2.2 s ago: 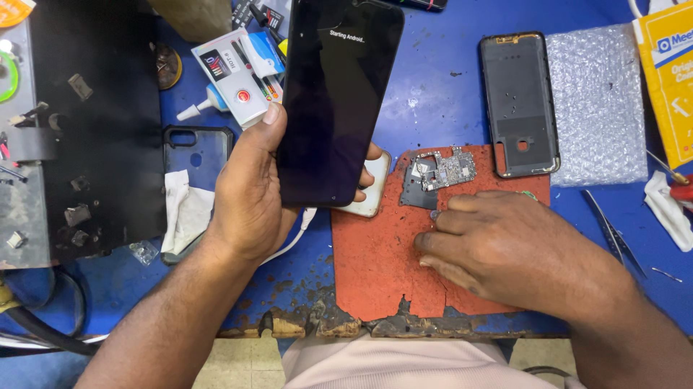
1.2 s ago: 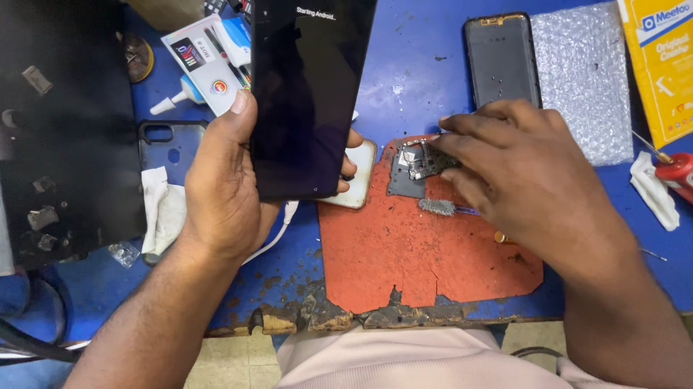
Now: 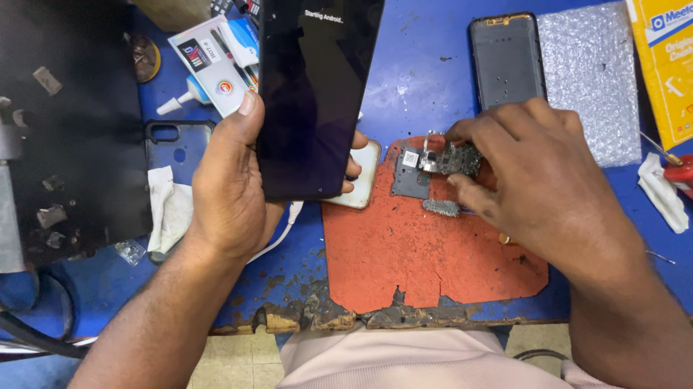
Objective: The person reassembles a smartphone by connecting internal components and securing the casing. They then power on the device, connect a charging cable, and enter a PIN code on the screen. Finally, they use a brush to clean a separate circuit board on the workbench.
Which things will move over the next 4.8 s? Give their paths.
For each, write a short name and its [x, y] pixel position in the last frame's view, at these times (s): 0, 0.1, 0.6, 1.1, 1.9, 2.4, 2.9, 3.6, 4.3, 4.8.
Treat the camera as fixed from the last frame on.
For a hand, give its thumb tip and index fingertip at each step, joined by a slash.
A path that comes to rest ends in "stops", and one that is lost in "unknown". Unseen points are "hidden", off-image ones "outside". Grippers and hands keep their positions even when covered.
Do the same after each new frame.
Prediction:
right hand: [458, 189]/[458, 135] [459, 184]/[460, 132] [456, 182]/[459, 137] [454, 182]/[457, 152] [439, 197]/[441, 178] [431, 218]/[425, 196] [430, 219]/[424, 197] [427, 219]/[420, 197] [430, 221]/[420, 199] [447, 196]/[433, 181]

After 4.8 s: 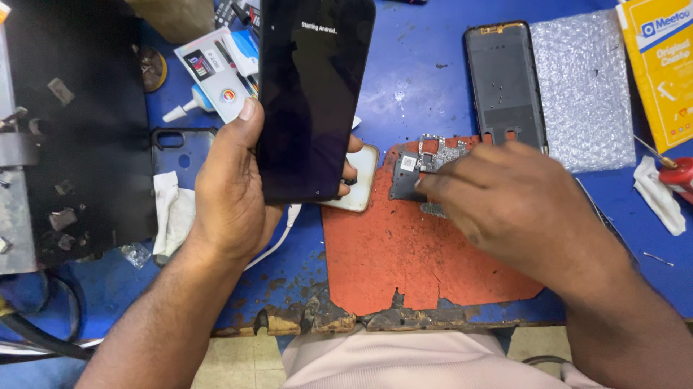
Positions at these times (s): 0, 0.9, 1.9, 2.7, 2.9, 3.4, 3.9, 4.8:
black smartphone: [312, 97] [315, 97] [237, 72] [263, 157] [263, 151] [264, 159] [265, 166] [265, 166]
small phone circuit board: [443, 155] [440, 160] [446, 167] [442, 171] [440, 171] [444, 175] [433, 218] [419, 272]
purple toothbrush: [433, 210] [433, 210] [433, 210] [433, 210] [433, 210] [433, 210] [455, 211] [492, 214]
left hand: [244, 98]/[329, 103] [246, 99]/[329, 101] [134, 56]/[259, 56] [203, 133]/[266, 148] [213, 132]/[255, 130] [232, 150]/[215, 126] [328, 242]/[311, 214] [399, 299]/[399, 242]
right hand: [443, 201]/[430, 187] [443, 184]/[446, 160] [451, 191]/[444, 157] [451, 194]/[439, 159] [450, 197]/[438, 160] [447, 203]/[439, 156] [432, 241]/[423, 177] [488, 228]/[489, 203]

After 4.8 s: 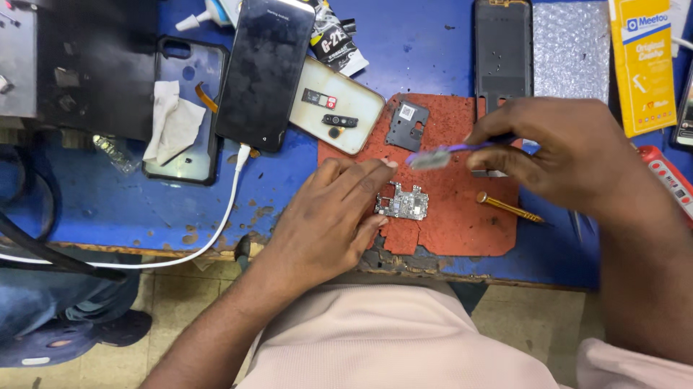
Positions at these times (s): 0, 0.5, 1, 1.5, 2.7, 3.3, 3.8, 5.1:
purple toothbrush: [482, 146] [441, 189] [439, 186] [417, 185] [425, 195] [431, 189] [413, 193] [428, 197]
left hand: [381, 224]/[389, 166] [375, 217]/[384, 178] [371, 216]/[383, 178] [374, 215]/[384, 180] [383, 177]/[391, 171] [380, 179]/[387, 171] stops
right hand: [475, 163]/[481, 137] [466, 194]/[455, 174] [453, 195]/[456, 177] [430, 188]/[442, 169] [443, 198]/[450, 178] [435, 199]/[444, 180] [435, 195]/[443, 180] [448, 204]/[454, 185]

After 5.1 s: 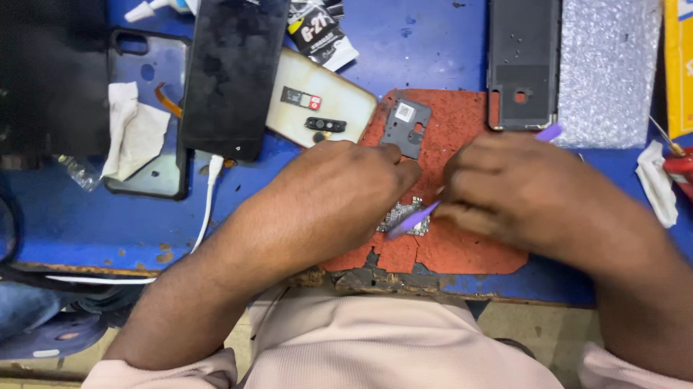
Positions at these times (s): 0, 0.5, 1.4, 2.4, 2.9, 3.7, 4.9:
small phone circuit board: [405, 218] [410, 198] [405, 194] stops
purple toothbrush: [434, 206] [464, 178] [446, 185] [447, 178] [429, 182] [457, 182] [430, 197]
left hand: [376, 193]/[389, 182] [369, 183]/[380, 163] [370, 188]/[378, 165] [369, 185]/[376, 164] [368, 185]/[380, 159] [368, 188]/[375, 167] [365, 188]/[373, 163]
right hand: [457, 222]/[466, 200] [469, 198]/[490, 178] [449, 202]/[466, 178] [448, 194]/[468, 176] [447, 195]/[461, 177] [451, 201]/[465, 182] [453, 215]/[462, 192]

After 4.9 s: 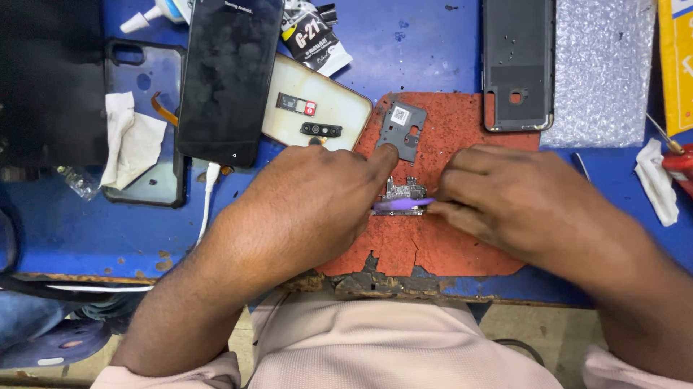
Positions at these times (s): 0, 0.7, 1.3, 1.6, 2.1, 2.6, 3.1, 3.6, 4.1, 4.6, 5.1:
purple toothbrush: [429, 201] [440, 204] [429, 200] [427, 198] [458, 196] [432, 194] [460, 196] [433, 198] [458, 200] [421, 207] [448, 210]
left hand: [363, 194]/[371, 169] [366, 199]/[371, 174] [360, 199]/[372, 173] [360, 197]/[370, 172] [358, 198]/[370, 172] [362, 198]/[372, 173] [360, 200]/[371, 172] [357, 203]/[372, 174] stops
right hand: [452, 219]/[461, 195] [447, 217]/[465, 199] [442, 218]/[454, 195] [448, 215]/[458, 197] [459, 215]/[473, 194] [446, 211]/[459, 189] [449, 213]/[463, 190] [446, 215]/[458, 192] [455, 216]/[466, 195] [434, 223]/[446, 201] [453, 229]/[470, 210]

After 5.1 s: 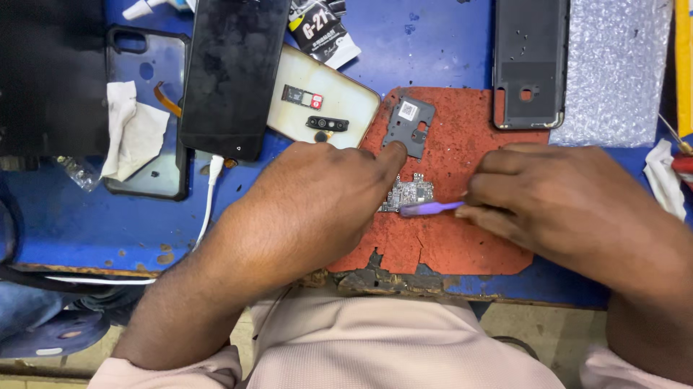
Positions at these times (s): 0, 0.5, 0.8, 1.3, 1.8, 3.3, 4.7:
purple toothbrush: [458, 204] [440, 200] [456, 199] [438, 193] [460, 190] [443, 189] [470, 167]
right hand: [462, 223]/[481, 204] [457, 219]/[472, 203] [447, 216]/[463, 195] [450, 212]/[462, 194] [457, 210]/[474, 192] [449, 203]/[477, 196] [470, 179]/[498, 166]

